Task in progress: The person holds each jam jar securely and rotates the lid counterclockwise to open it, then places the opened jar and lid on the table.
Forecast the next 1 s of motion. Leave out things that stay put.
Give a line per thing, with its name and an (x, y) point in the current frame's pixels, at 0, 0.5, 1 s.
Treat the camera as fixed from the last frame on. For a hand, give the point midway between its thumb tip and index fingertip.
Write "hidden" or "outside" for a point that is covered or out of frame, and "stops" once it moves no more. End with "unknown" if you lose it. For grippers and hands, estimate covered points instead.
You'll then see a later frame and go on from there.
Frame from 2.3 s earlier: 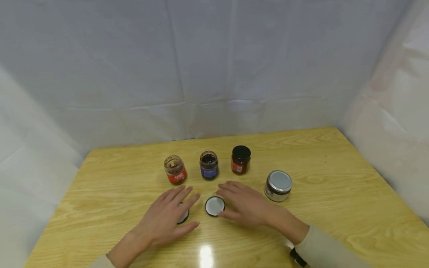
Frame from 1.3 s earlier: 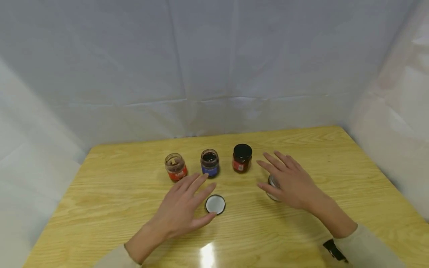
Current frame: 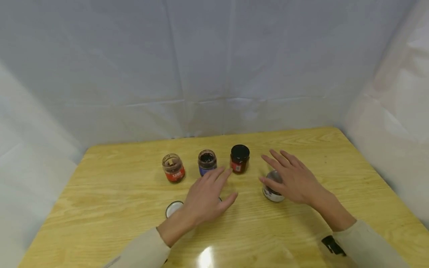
left hand: (228, 179) (231, 169) (229, 162)

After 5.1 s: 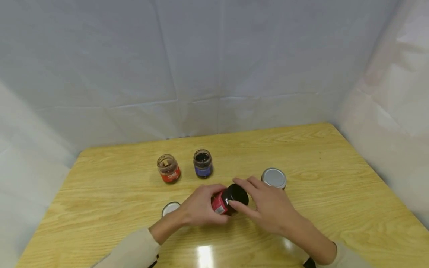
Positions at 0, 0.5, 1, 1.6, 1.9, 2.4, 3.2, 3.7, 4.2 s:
dark red jam jar with red barcode label: (229, 201) (230, 209) (229, 211) (230, 216) (230, 221) (227, 214) (226, 186) (233, 181) (235, 179)
black jar lid with white inside: (237, 196) (239, 203) (241, 203) (242, 208) (242, 211) (249, 202) (259, 198) (256, 203) (257, 202)
left hand: (225, 205) (228, 215) (228, 219) (229, 221) (226, 225) (225, 218) (224, 188) (230, 181) (233, 180)
right hand: (226, 189) (226, 197) (227, 199) (225, 205) (226, 209) (234, 199) (244, 195) (242, 200) (242, 200)

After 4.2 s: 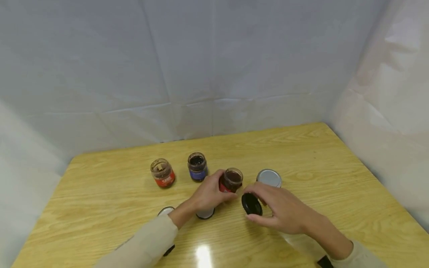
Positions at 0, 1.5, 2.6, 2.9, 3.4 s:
dark red jam jar with red barcode label: (231, 182) (234, 166) (236, 160) stops
left hand: (228, 182) (229, 167) (231, 159) (230, 157) (225, 160)

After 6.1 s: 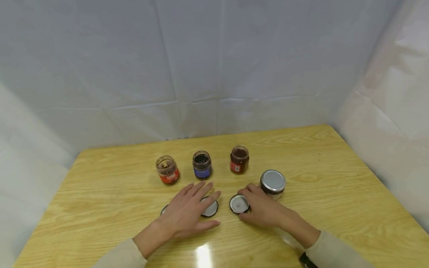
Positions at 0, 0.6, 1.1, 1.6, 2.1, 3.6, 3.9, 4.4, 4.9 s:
right hand: (232, 202) (233, 202) (235, 195) (254, 182) (265, 179) (275, 181) (275, 182) unknown

